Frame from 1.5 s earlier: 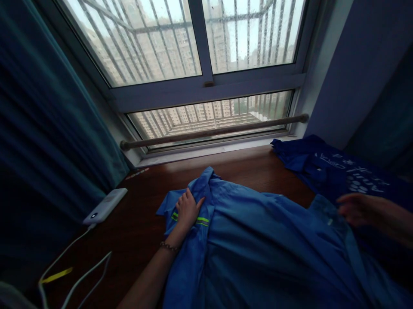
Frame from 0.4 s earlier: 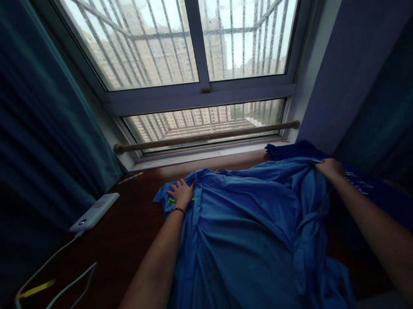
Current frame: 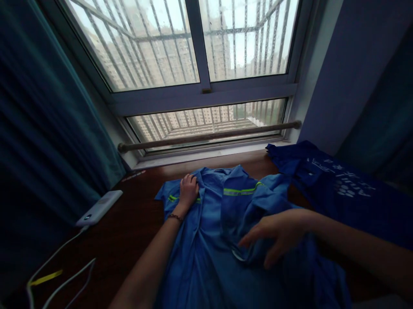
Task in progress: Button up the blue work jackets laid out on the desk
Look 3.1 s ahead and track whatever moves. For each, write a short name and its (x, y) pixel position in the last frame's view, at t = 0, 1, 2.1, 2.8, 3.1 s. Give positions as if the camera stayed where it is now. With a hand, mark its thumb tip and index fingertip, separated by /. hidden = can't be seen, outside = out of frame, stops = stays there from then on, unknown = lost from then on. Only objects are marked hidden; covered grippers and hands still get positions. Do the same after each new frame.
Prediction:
light blue work jacket with neon stripe: (236, 240) (229, 227) (232, 234) (229, 223) (231, 224)
left hand: (197, 184)/(198, 178) (205, 195)/(201, 195) (213, 193)/(212, 186) (212, 196)/(208, 183) (212, 195)/(210, 194)
right hand: (266, 255)/(239, 231) (226, 175)/(226, 168) (290, 257)/(274, 248) (216, 194)/(220, 187) (220, 188)/(221, 188)

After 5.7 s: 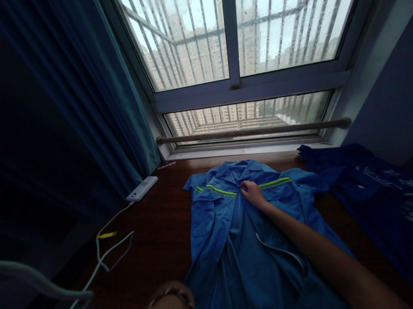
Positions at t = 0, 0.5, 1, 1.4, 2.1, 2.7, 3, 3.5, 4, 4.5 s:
light blue work jacket with neon stripe: (252, 230) (252, 230) (252, 229) (247, 227) (250, 221) (247, 216) (248, 217) stops
right hand: (243, 189)/(242, 187) (243, 189)/(242, 188) (244, 188)/(242, 187) (242, 184)/(241, 184) (242, 181)/(241, 177) (243, 181)/(243, 179) (243, 182)/(243, 179) (242, 183)/(242, 180) (240, 184)/(241, 179) (241, 185)/(239, 179)

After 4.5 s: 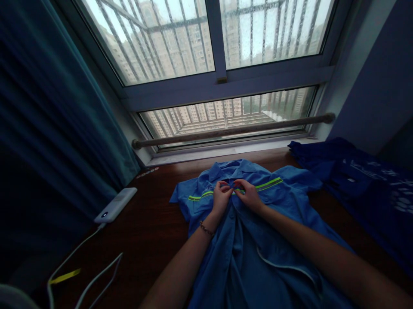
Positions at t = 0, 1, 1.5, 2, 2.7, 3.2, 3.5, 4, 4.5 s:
left hand: (234, 189)/(227, 184) (231, 195)/(232, 190) (231, 203)/(228, 204) (236, 202)/(232, 199) (237, 203)/(234, 202) (234, 199)/(229, 200) (232, 199)/(227, 197) (232, 199)/(227, 196) (236, 205)/(229, 198)
right hand: (236, 190)/(233, 184) (238, 204)/(238, 206) (245, 194)/(237, 194) (239, 201)/(234, 200) (240, 201)/(237, 201) (236, 205)/(239, 203) (235, 206)/(238, 203) (234, 206)/(238, 203) (237, 198)/(243, 206)

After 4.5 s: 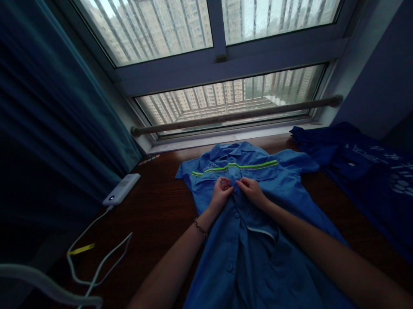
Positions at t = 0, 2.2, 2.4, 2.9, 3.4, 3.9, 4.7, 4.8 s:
left hand: (236, 188)/(228, 182) (240, 196)/(236, 195) (239, 196)/(234, 195) (241, 195)/(238, 198) (240, 195)/(232, 189) (238, 193)/(231, 187) (245, 201)/(239, 188) (244, 200)/(238, 187)

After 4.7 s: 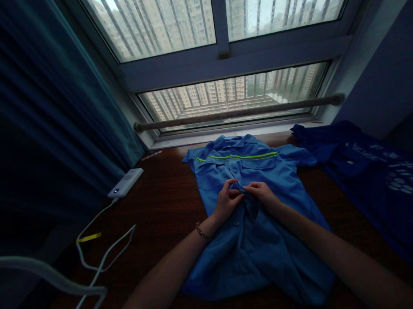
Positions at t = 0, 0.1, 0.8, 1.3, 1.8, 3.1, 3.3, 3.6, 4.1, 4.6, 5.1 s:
light blue work jacket with neon stripe: (247, 201) (247, 201) (247, 190) stops
left hand: (244, 195)/(238, 182) (244, 194)/(238, 182) (236, 178)/(234, 167) (234, 211)/(233, 207) (240, 200)/(234, 198) (239, 196)/(233, 195) (237, 195)/(232, 192) (236, 195)/(232, 190) (242, 202)/(234, 194) (244, 204)/(237, 196) (243, 199)/(241, 203)
right hand: (244, 187)/(247, 193) (244, 187)/(246, 191) (248, 205)/(243, 204) (249, 199)/(242, 197) (244, 198)/(240, 201) (241, 200)/(246, 198) (241, 200)/(246, 198) (241, 201)/(246, 199) (241, 198)/(247, 203) (242, 196)/(244, 205) (245, 198)/(248, 207)

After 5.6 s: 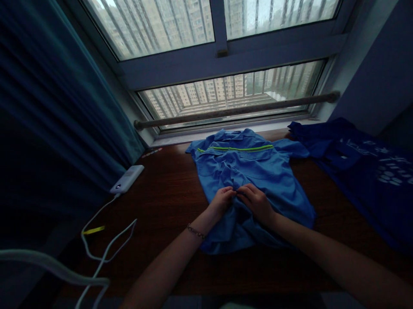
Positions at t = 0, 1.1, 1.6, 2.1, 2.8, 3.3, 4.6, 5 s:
right hand: (240, 196)/(237, 193) (240, 196)/(240, 192) (258, 198)/(249, 197) unknown

